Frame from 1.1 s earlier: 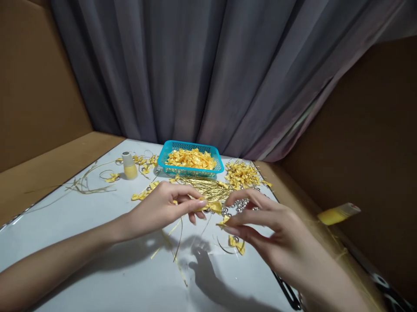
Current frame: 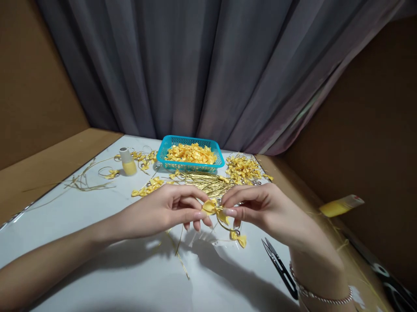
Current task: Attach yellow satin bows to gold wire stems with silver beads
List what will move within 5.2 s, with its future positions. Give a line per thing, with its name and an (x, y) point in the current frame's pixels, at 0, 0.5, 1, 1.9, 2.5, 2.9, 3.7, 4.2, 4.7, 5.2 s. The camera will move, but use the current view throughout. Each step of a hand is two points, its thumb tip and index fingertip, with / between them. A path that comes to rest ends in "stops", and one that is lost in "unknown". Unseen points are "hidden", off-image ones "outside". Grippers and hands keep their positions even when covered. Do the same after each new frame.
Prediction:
yellow satin bow with gold loop and silver bead: (216, 210) (215, 214) (213, 214) (211, 206) (208, 206) (207, 210) (206, 214) (209, 204) stops
left hand: (207, 213)/(212, 208) (205, 223)/(212, 211) (209, 205)/(202, 222) (211, 225)/(204, 232) (202, 223)/(209, 217) (200, 233)/(211, 227) (196, 228)/(201, 232) (204, 202)/(196, 223) (204, 203)/(199, 220) (209, 207)/(198, 223)
right hand: (223, 211)/(224, 222) (223, 215)/(225, 225) (222, 214)/(224, 229) (239, 216)/(216, 226) (238, 219)/(215, 227) (236, 221)/(212, 227) (224, 217)/(208, 227) (224, 205)/(213, 216) (216, 205)/(217, 215) (219, 206)/(215, 215)

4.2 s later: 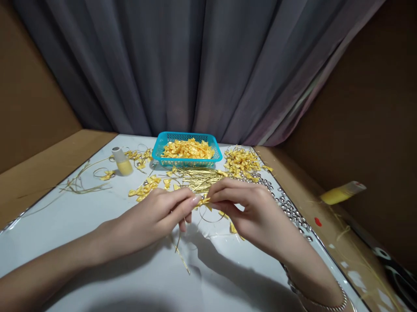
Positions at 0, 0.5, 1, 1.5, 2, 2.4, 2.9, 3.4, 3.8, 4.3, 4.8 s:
yellow satin bow with gold loop and silver bead: (203, 201) (203, 199) (204, 200) (205, 200) (204, 200) (204, 199) (203, 202) (204, 204) (205, 204) (203, 209) (202, 213)
left hand: (197, 199)/(191, 221) (198, 199)/(194, 218) (204, 204)/(193, 221) (201, 208)/(195, 220) (200, 206)/(197, 212) (201, 207)/(198, 214) (201, 208)/(202, 210) (201, 213)/(203, 213) (201, 215)/(203, 214) (203, 217)/(199, 231) (204, 219)/(196, 238)
right hand: (218, 201)/(207, 213) (211, 201)/(211, 212) (214, 202)/(210, 212) (211, 202)/(212, 210) (213, 203)/(208, 212) (220, 206)/(211, 212) (218, 208)/(211, 216) (218, 206)/(208, 215) (221, 210)/(213, 217) (225, 216)/(219, 226) (221, 216)/(213, 226)

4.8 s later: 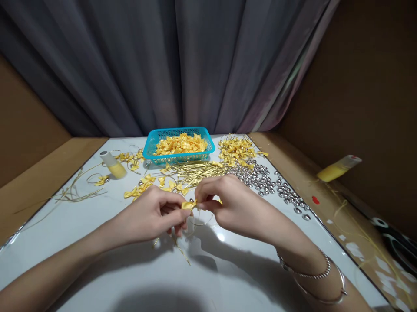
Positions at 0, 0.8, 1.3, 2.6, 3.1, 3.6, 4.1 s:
left hand: (192, 211)/(187, 230) (190, 199)/(188, 220) (192, 205)/(187, 219) (187, 208)/(179, 228) (189, 211)/(182, 233) (190, 214)/(181, 237) (189, 208)/(177, 234)
right hand: (210, 206)/(202, 217) (204, 201)/(196, 211) (202, 204)/(197, 213) (201, 206)/(193, 214) (200, 211)/(200, 200) (201, 209)/(197, 216) (196, 209)/(192, 208)

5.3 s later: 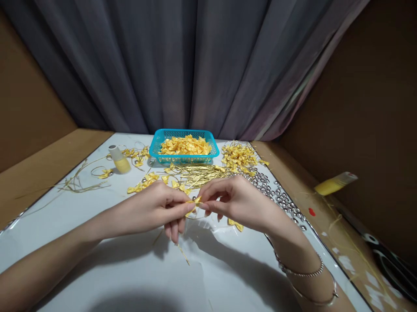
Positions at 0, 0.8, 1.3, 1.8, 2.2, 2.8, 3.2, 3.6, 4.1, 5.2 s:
yellow satin bow with gold loop and silver bead: (196, 203) (196, 205) (196, 205) (197, 209) (196, 212) (196, 212) (193, 211) (193, 209) (195, 203) (199, 192)
left hand: (198, 208)/(185, 230) (197, 210)/(185, 233) (198, 211)/(187, 236) (197, 214)/(186, 236) (197, 211)/(188, 237) (198, 211)/(186, 232) (195, 218)/(183, 233) (191, 218)/(186, 235) (194, 210)/(187, 231) (193, 201)/(187, 221)
right hand: (204, 205)/(203, 213) (200, 210)/(203, 218) (203, 210)/(201, 222) (210, 210)/(200, 224) (209, 210)/(202, 225) (206, 210)/(198, 220) (209, 213)/(198, 221) (206, 209)/(195, 218) (205, 201)/(206, 201) (201, 198)/(194, 198)

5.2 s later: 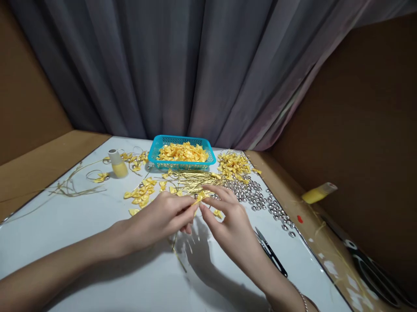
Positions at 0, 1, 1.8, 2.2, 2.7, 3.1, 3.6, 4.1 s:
yellow satin bow with gold loop and silver bead: (200, 198) (190, 212) (185, 241) (184, 238) (179, 182) (180, 193) (167, 184) (167, 184)
sewing needle with yellow thread: hidden hidden (260, 182) (252, 209) (283, 261) (281, 233) (278, 202) hidden
left hand: (195, 207)/(189, 226) (186, 220)/(172, 233) (186, 242)/(181, 262) (187, 235)/(178, 255) (179, 183)/(179, 194) (179, 188)/(180, 191) (162, 186)/(165, 184) (160, 187)/(164, 184)

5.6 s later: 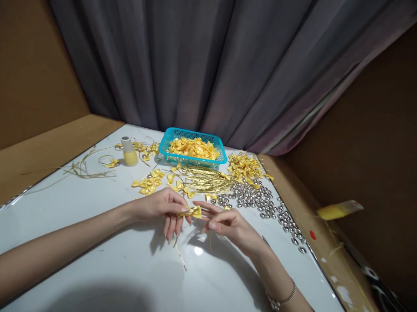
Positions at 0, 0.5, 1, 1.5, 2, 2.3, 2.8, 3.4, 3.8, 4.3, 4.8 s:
yellow satin bow with gold loop and silver bead: (193, 212) (195, 223) (197, 223) (199, 220) (199, 219) (198, 214) (193, 198) (191, 189) (193, 192) (202, 187) (204, 189)
sewing needle with yellow thread: (204, 229) (208, 230) (204, 224) hidden hidden hidden hidden hidden (229, 215) (222, 197) (214, 200)
left hand: (190, 211)/(189, 224) (192, 225)/(194, 238) (194, 226)/(190, 240) (194, 227)/(191, 243) (193, 226)/(196, 242) (193, 221)/(195, 234) (193, 203)/(190, 220) (188, 187)/(191, 195) (190, 192)/(192, 200) (201, 180)/(201, 201) (201, 183)/(201, 202)
right hand: (209, 225)/(205, 230) (219, 223)/(214, 236) (210, 217)/(204, 227) (208, 216)/(205, 227) (208, 218)/(206, 217) (206, 222)/(202, 222) (199, 227)/(196, 227) (200, 232)/(192, 237) (235, 212)/(234, 217) (229, 209)/(220, 209) (222, 210)/(216, 215)

